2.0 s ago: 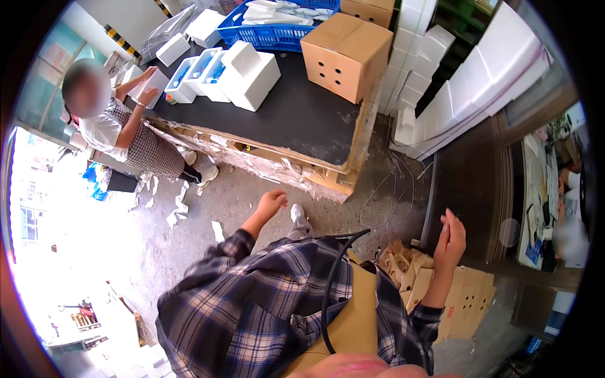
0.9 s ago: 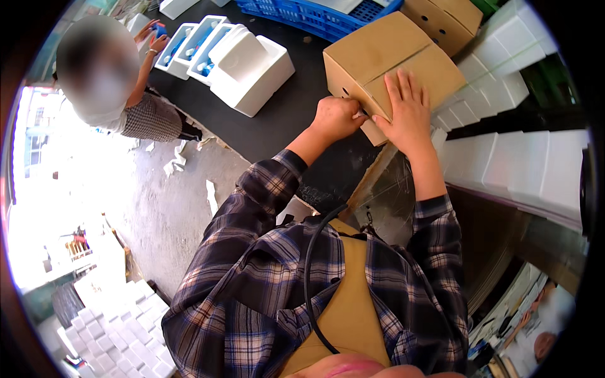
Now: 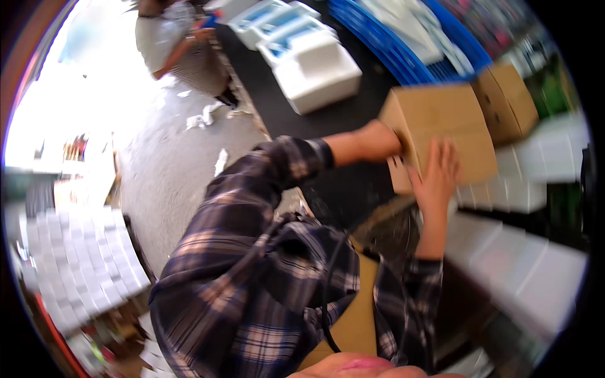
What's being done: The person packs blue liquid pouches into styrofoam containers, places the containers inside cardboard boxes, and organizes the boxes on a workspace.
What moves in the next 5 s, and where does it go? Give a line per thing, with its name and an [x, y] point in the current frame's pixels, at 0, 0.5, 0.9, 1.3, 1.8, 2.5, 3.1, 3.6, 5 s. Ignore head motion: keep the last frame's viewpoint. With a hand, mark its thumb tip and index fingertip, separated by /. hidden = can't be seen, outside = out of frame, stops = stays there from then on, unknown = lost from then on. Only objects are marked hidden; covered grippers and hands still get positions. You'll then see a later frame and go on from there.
brown cardboard box with holes: [438, 137] [441, 137] [442, 138] [442, 139] [442, 138] [455, 143] [451, 141] [443, 138] [443, 154]
strip of packing tape: [446, 129] [446, 129] [446, 129] [446, 129] [450, 135] [471, 139] [524, 115] [498, 135] [498, 135]
left hand: [391, 153]/[390, 153] [401, 159]/[395, 156] [403, 159]/[397, 157] [395, 154]/[391, 151] [393, 147]/[391, 145] [448, 129]/[441, 130] [412, 128]/[418, 93] [434, 129]/[438, 115] [421, 115]/[427, 99]
right hand: [415, 169]/[438, 139] [416, 167]/[440, 139] [416, 167]/[439, 138] [414, 166]/[438, 138] [415, 168]/[439, 139] [420, 153]/[448, 134] [574, 150]/[569, 145] [461, 138]/[461, 141] [448, 223]/[455, 212]

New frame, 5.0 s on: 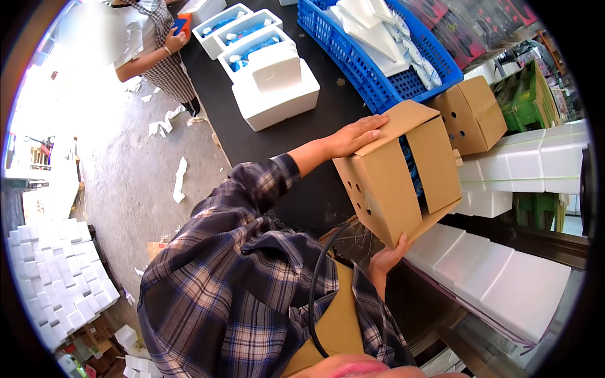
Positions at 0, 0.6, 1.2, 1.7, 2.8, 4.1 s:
brown cardboard box with holes: [399, 172] [427, 146] [428, 155] [428, 155] [428, 155] [432, 157]
white foam lid: [276, 69] [276, 69] [279, 77] [314, 150] [305, 139] [305, 139]
white foam lid: [274, 52] [278, 54] [281, 56] hidden [313, 159] [313, 159]
white foam lid: hidden hidden [279, 48] hidden [323, 174] [323, 174]
left hand: [377, 136]/[384, 118] [390, 111]/[389, 117] [280, 76]/[271, 43] [282, 133]/[284, 127] [259, 70]/[264, 50] [381, 88]/[397, 82]
right hand: [406, 237]/[413, 225] [443, 196]/[445, 188] [408, 247]/[427, 247] [345, 229]/[364, 220] [314, 207]/[337, 207] [450, 152]/[448, 164]

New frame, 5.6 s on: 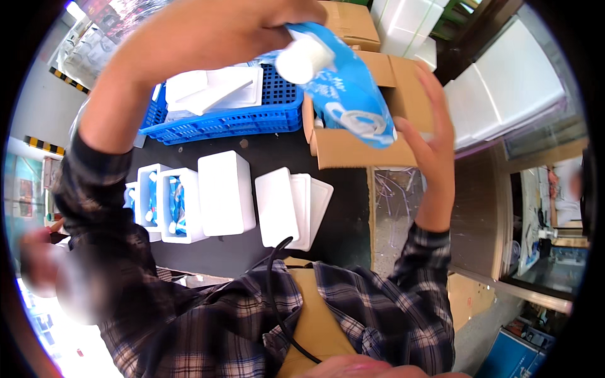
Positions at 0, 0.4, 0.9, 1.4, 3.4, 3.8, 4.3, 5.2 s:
brown cardboard box with holes: [369, 112] [353, 105] stops
blue spouted pouch: [342, 83] [244, 241] [239, 197] [222, 203] [223, 195] [230, 195] stops
blue spouted pouch: hidden [244, 249] [263, 234] [239, 234] [218, 205] stops
white ice pack with blue print: hidden hidden hidden hidden hidden [235, 56] [245, 46] [219, 193]
left hand: [287, 47]/[300, 40] [218, 202]/[220, 180] [199, 245]/[198, 229] [233, 238]/[199, 207] [210, 190]/[205, 170] [240, 67]/[238, 56] [238, 59]/[234, 51] [228, 191]/[214, 183]
right hand: [402, 118]/[413, 78] [277, 227]/[267, 209] [292, 211]/[273, 191] [248, 202]/[241, 183] [235, 206]/[233, 195] [340, 200]/[342, 189] [340, 207]/[344, 197] [336, 192]/[340, 179]

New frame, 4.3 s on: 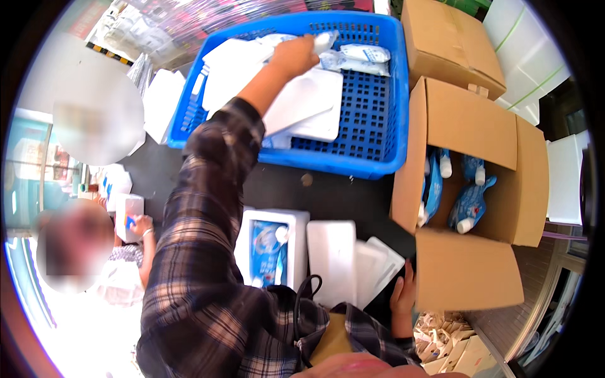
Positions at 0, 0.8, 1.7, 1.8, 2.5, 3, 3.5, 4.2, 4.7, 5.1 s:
white ice pack with blue print: [321, 43] [265, 256] [269, 260] stops
white ice pack with blue print: [365, 53] [365, 53] [365, 53] [365, 53] [350, 55] [181, 224] [204, 233] [180, 302] [177, 296] [174, 290]
white foam container with pouches: [218, 237] [218, 237] [218, 237] [218, 237] [218, 237] [218, 237] [218, 237] [224, 237] [217, 243] [230, 242]
left hand: [311, 57]/[305, 45] [278, 249]/[262, 230] [296, 183]/[287, 154] [308, 162]/[299, 132] [344, 62]/[340, 57] [172, 212]/[172, 198] [205, 238]/[196, 224] [173, 301]/[165, 291] [171, 295]/[163, 284] [170, 288]/[161, 276]
right hand: [402, 277]/[408, 262] [404, 260]/[413, 245] [401, 266]/[410, 251] [401, 266]/[410, 251] [398, 274]/[405, 260] [405, 263]/[412, 247] [373, 275]/[376, 256] [230, 245]/[231, 235] [231, 275]/[224, 248] [244, 278]/[238, 262]

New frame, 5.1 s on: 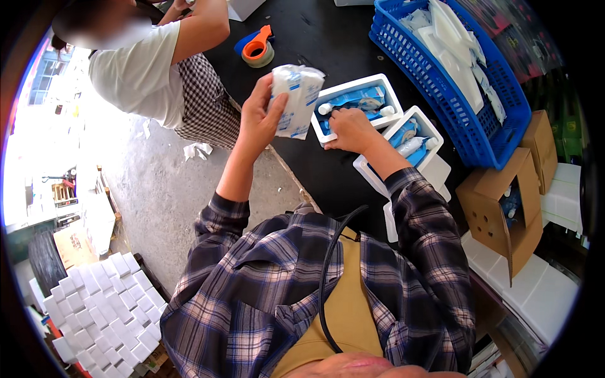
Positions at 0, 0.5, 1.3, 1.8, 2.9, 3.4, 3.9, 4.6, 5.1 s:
white foam lid: [436, 172] [436, 172] [436, 172] [436, 172] [365, 105] [367, 104] [381, 119] stops
white foam lid: [424, 207] [424, 207] [424, 207] [424, 207] [424, 207] [412, 195] [438, 180] [399, 143] [391, 145]
white ice pack with blue print: [296, 100] [351, 93] [364, 106] hidden hidden hidden hidden hidden hidden
white foam container with pouches: [356, 110] [355, 110] [357, 111] [346, 108] [373, 119] stops
left hand: [288, 95]/[284, 77] [349, 88]/[351, 69] [370, 96]/[376, 75] [375, 89]/[378, 69] [332, 131]/[357, 94] [341, 133]/[353, 98] [363, 156]/[374, 106] [370, 183]/[401, 156] [361, 186]/[392, 158]
right hand: [329, 147]/[335, 129] [349, 141]/[360, 115] [434, 188]/[437, 185] [425, 211]/[439, 205] [423, 198]/[439, 192] [418, 206]/[441, 200] [439, 194]/[454, 186] [423, 122]/[433, 115] [414, 122]/[428, 119]

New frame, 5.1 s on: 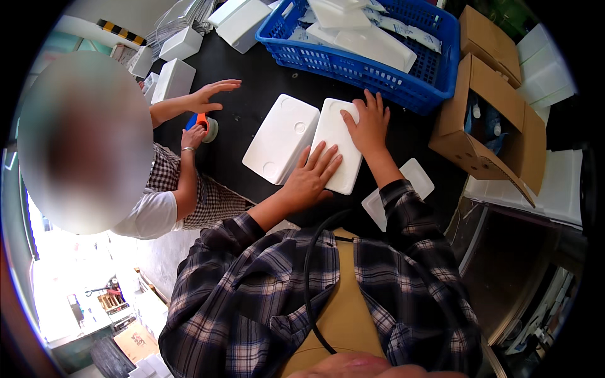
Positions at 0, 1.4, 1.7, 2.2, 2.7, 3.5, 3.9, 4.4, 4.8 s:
white foam lid: [337, 145] [260, 111] stops
empty white foam container: [246, 26] [246, 26] [255, 25] [256, 29] [228, 27] [399, 149] [298, 117] [303, 127] [315, 150]
white foam container with loose lid: [230, 11] [230, 11] [231, 10] [234, 11] [195, 8] [430, 185] [378, 151] [363, 160] [362, 161]
left hand: [330, 194]/[340, 157] [242, 38]/[226, 23] [241, 35]/[229, 21] [246, 33]/[235, 27] [220, 39]/[205, 33] [342, 124]/[361, 132] [292, 126]/[278, 132] [322, 148]/[310, 152] [318, 149]/[299, 116]
right hand: [346, 113]/[359, 101] [332, 141]/[340, 124] [332, 149]/[340, 130] [333, 157]/[341, 136] [329, 147]/[338, 127] [415, 176]/[415, 161] [352, 185]/[363, 167] [369, 198]/[368, 194] [403, 207]/[424, 194]

